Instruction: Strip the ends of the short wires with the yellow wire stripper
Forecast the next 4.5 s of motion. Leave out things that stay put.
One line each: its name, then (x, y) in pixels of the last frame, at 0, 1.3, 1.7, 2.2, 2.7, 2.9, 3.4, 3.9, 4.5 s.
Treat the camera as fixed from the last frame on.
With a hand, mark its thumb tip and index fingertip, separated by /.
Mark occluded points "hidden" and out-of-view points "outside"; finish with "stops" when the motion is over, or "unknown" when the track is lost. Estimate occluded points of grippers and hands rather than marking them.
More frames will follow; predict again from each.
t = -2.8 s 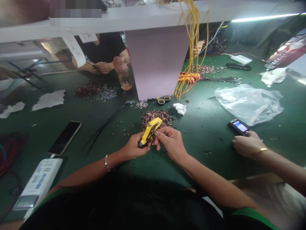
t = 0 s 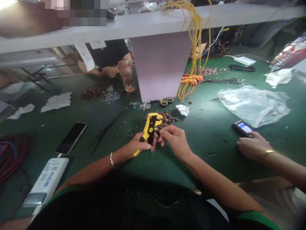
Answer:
left hand: (151, 148)/(156, 138) (150, 155)/(156, 143) (153, 152)/(156, 144) (153, 149)/(154, 143) (154, 149)/(155, 141) (154, 149)/(155, 141) (154, 150)/(155, 142) (155, 149)/(154, 142) (154, 149)/(156, 139)

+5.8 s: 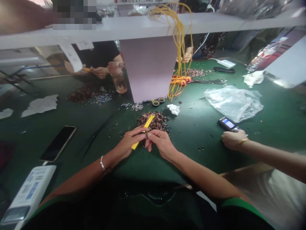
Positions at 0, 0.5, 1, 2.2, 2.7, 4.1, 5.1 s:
yellow and black wire stripper: (144, 129) (146, 129) (145, 128) (221, 127) (219, 125) (164, 123) (166, 123)
short wire piece: (146, 133) (147, 132) (146, 133) (156, 136) (154, 137) (151, 136) (151, 134)
left hand: (146, 136)/(148, 131) (146, 134)/(147, 132) (146, 133)/(147, 132) (158, 133)/(156, 133) (155, 137)/(152, 136) (152, 138)/(157, 122) (151, 137)/(153, 134)
right hand: (147, 133)/(147, 139) (147, 133)/(147, 138) (143, 139)/(144, 135) (212, 128)/(214, 128) (214, 122)/(215, 124) (163, 140)/(157, 127) (164, 141)/(159, 128)

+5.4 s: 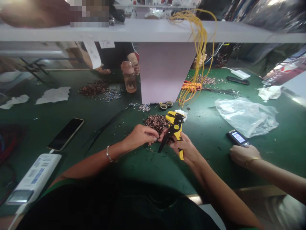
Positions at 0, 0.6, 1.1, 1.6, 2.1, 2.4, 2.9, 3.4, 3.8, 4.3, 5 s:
yellow and black wire stripper: (175, 128) (175, 128) (172, 131) (171, 132) (171, 131) (172, 131) (171, 131) (170, 132) stops
short wire piece: (158, 137) (157, 135) (160, 132) (163, 128) (165, 129) stops
left hand: (157, 140)/(160, 138) (156, 136)/(158, 135) (161, 131)/(160, 130) (163, 129)/(163, 127) (162, 130)/(165, 129) (164, 131)/(167, 130) (163, 131)/(167, 129) (165, 132)/(167, 131) stops
right hand: (171, 146)/(167, 132) (171, 147)/(167, 133) (170, 149)/(165, 136) (168, 147)/(165, 138) (169, 146)/(166, 138) (170, 145)/(167, 138) (170, 145)/(167, 138) (169, 144)/(166, 137) (168, 143)/(166, 138) (165, 142)/(166, 138) (163, 140)/(166, 137)

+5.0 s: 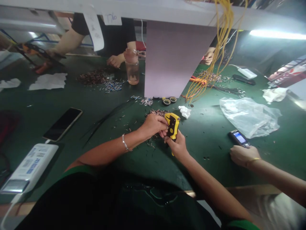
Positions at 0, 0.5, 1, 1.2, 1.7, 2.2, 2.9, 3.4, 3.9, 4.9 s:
yellow and black wire stripper: (172, 129) (171, 128) (174, 128) (177, 128) (179, 127) (175, 130) stops
short wire piece: (168, 127) (167, 125) (164, 124) (160, 122) (150, 103) hidden hidden hidden hidden hidden
left hand: (167, 129)/(169, 128) (167, 128)/(168, 127) (165, 125)/(165, 122) (161, 123)/(162, 121) (146, 104)/(151, 102) (123, 102)/(123, 102) (123, 107)/(124, 107) (124, 107)/(126, 107) stops

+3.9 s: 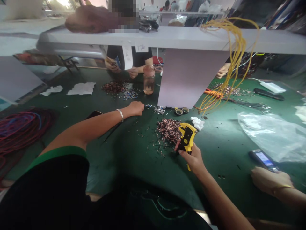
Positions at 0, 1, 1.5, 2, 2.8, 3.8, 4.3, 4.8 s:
yellow and black wire stripper: (186, 140) (186, 140) (187, 139) (187, 140) (186, 140) (187, 138) (187, 136) (191, 136)
left hand: (139, 114)/(141, 113) (139, 114)/(141, 114) (145, 110)/(146, 110) (136, 120)/(137, 121) (145, 123)/(143, 126) (147, 122)/(144, 127) (153, 114)/(151, 116) (154, 134)/(154, 137)
right hand: (179, 149)/(179, 144) (178, 149)/(179, 143) (178, 150)/(179, 144) (179, 150)/(180, 143) (178, 150)/(179, 143) (179, 149)/(180, 141) (180, 149)/(182, 140) (185, 147)/(185, 138)

